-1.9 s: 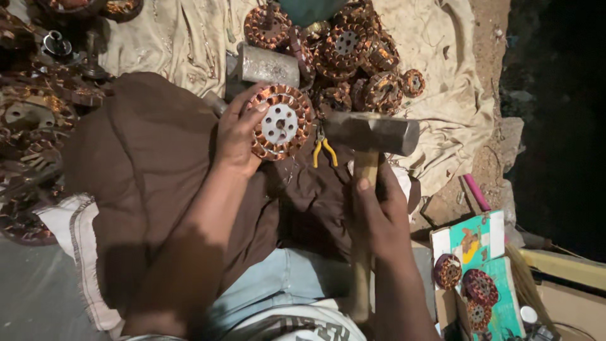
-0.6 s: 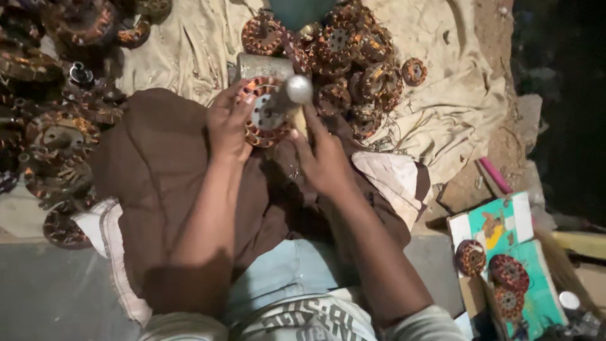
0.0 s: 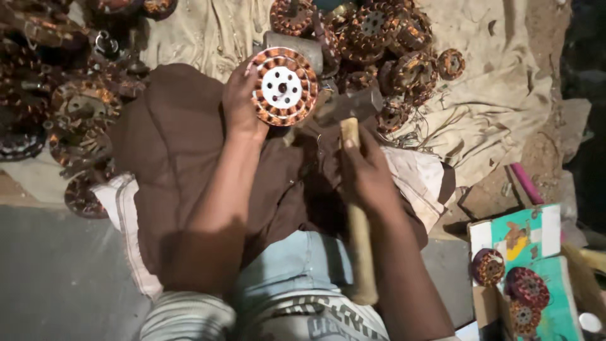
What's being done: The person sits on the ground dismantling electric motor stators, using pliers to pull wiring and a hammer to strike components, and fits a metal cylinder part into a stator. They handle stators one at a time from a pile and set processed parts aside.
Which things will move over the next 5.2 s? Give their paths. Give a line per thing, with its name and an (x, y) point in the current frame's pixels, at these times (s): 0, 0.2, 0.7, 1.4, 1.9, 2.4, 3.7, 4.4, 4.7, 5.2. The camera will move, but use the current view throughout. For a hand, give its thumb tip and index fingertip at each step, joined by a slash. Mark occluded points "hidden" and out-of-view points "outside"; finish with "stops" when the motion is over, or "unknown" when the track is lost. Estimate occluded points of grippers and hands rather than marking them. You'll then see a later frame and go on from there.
copper-wound stator with silver center: (282, 87) (276, 84) (239, 131) (285, 128) (306, 149) (266, 89) (290, 116) (291, 107) (291, 105) (283, 106)
hammer with long wooden handle: (354, 166) (363, 155) (346, 131) stops
yellow-handled pliers: hidden hidden (345, 134) (348, 153) (366, 137) (366, 129) (316, 142) (323, 142) (321, 135) (305, 143)
left hand: (254, 68)/(260, 56) (241, 68)/(260, 55) (204, 106)/(242, 99) (241, 81)/(262, 98) (290, 98)/(316, 111) (255, 91)/(255, 67) (288, 107)/(282, 91) (271, 86)/(275, 80) (274, 88)/(270, 80) (269, 86)/(264, 83)
right hand: (343, 141)/(344, 127) (343, 134)/(363, 105) (351, 137)/(363, 125) (333, 151)/(318, 153) (327, 144)/(331, 150) (360, 138)/(366, 128) (322, 157)/(323, 142) (318, 152)/(329, 122) (320, 151)/(332, 113) (299, 156)/(315, 140)

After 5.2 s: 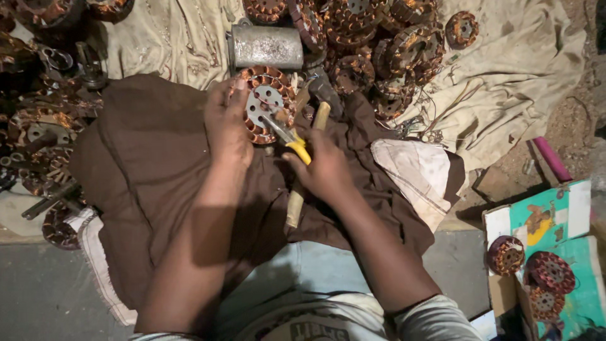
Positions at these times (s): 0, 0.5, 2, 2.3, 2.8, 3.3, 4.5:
copper-wound stator with silver center: (264, 105) (266, 103) (236, 79) (245, 82) (267, 90) (251, 87) (254, 92)
yellow-handled pliers: (294, 142) (322, 128) (295, 132) (293, 143) (337, 123) (312, 130) (326, 121)
left hand: (245, 85)/(241, 80) (249, 84)/(235, 75) (207, 79)/(215, 61) (228, 79)/(236, 69) (258, 94)/(255, 71) (230, 80)/(231, 65) (214, 91)/(234, 66)
right hand: (289, 157)/(304, 138) (327, 142)/(311, 136) (298, 151)/(305, 135) (288, 157)/(300, 157) (343, 136)/(329, 153) (317, 149)/(313, 136) (320, 143)/(315, 131)

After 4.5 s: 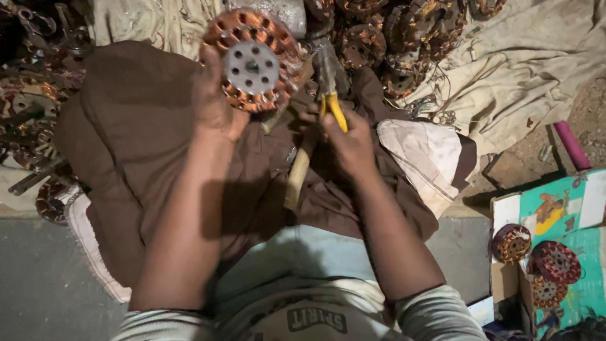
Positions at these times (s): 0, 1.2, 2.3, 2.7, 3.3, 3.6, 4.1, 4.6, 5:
copper-wound stator with silver center: (252, 63) (241, 23) (250, 18) (244, 17) (245, 20) (243, 25) (236, 17) outside (216, 6)
yellow-handled pliers: (329, 97) (347, 95) (308, 66) (306, 66) (305, 64) (285, 98) (286, 83) (294, 79) (291, 89)
left hand: (207, 60)/(230, 33) (227, 1)/outside outside outside outside/(216, 3) outside/(224, 5) outside outside outside/(257, 14)
right hand: (322, 122)/(317, 108) (340, 109)/(340, 103) (300, 79)/(316, 79) (309, 85)/(321, 76) (301, 73)/(321, 62) (293, 94)/(284, 115) (294, 107)/(281, 98) (295, 100)/(285, 90) (296, 103)/(292, 89)

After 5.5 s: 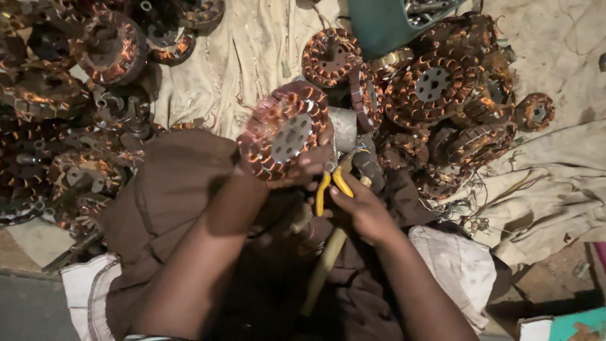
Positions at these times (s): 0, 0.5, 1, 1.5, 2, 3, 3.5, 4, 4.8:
copper-wound stator with silver center: (287, 134) (292, 129) (295, 126) (298, 123) (301, 121) (297, 124) (309, 122) (322, 120) (318, 118)
yellow-handled pliers: (331, 174) (364, 178) (352, 182) (346, 168) (346, 166) (398, 161) (375, 163) (379, 171) (380, 169)
left hand: (248, 122)/(311, 135) (301, 102)/(281, 105) (308, 102)/(290, 81) unknown
right hand: (333, 190)/(324, 171) (362, 198)/(354, 177) (354, 201)/(352, 166) (349, 185)/(354, 152) (339, 173)/(355, 150) (379, 175)/(409, 156) (387, 178)/(373, 156) (363, 178)/(384, 179) (382, 191)/(384, 179)

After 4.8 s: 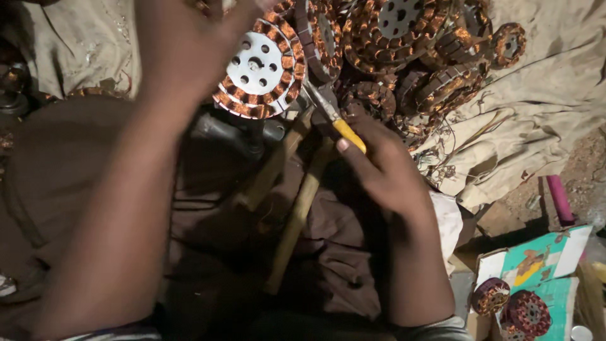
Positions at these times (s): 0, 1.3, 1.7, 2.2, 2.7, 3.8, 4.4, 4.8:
copper-wound stator with silver center: (254, 64) (254, 68) (251, 65) (255, 65) (255, 81) (231, 71) (176, 103) (145, 104)
yellow-handled pliers: (340, 124) (329, 133) (312, 133) (316, 126) (299, 154) (306, 160) (307, 143) (305, 141)
left hand: (255, 5)/(226, 1) (285, 54)/(254, 23) (284, 57)/(255, 7) (285, 51)/(248, 31) (292, 67)/(268, 32) outside outside/(166, 12) outside/(145, 6)
right hand: (342, 150)/(345, 135) (336, 155)/(346, 149) (301, 134)/(312, 129) (307, 137)/(327, 137) (301, 161)/(297, 169) (308, 186)/(305, 163) (300, 163)/(296, 155) (298, 159)/(293, 148)

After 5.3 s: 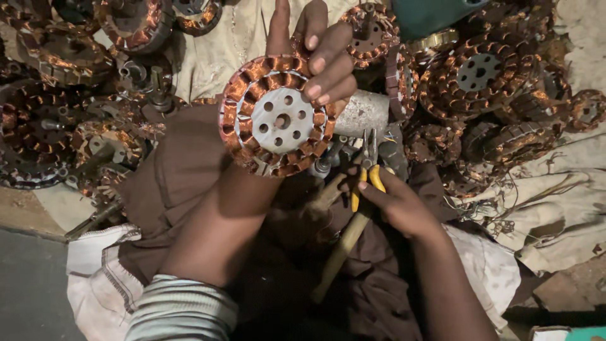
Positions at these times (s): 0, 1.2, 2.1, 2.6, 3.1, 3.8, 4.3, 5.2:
copper-wound stator with silver center: (279, 118) (314, 111) hidden hidden (348, 105) (348, 111) (342, 108) (349, 110)
yellow-handled pliers: (369, 169) (359, 188) (419, 158) (389, 150) (389, 156) (404, 178) (395, 193) (410, 170)
small clump of copper wire: hidden hidden hidden hidden hidden (419, 142) (401, 153) hidden
left hand: (285, 2)/(306, 53) (319, 27)/(340, 50) unknown
right hand: (360, 186)/(354, 173) (348, 200)/(359, 161) (415, 173)/(425, 146) (394, 168)/(400, 146) (384, 161)/(399, 139) (392, 172)/(391, 162) (385, 189)/(374, 167) (408, 158)/(397, 146)

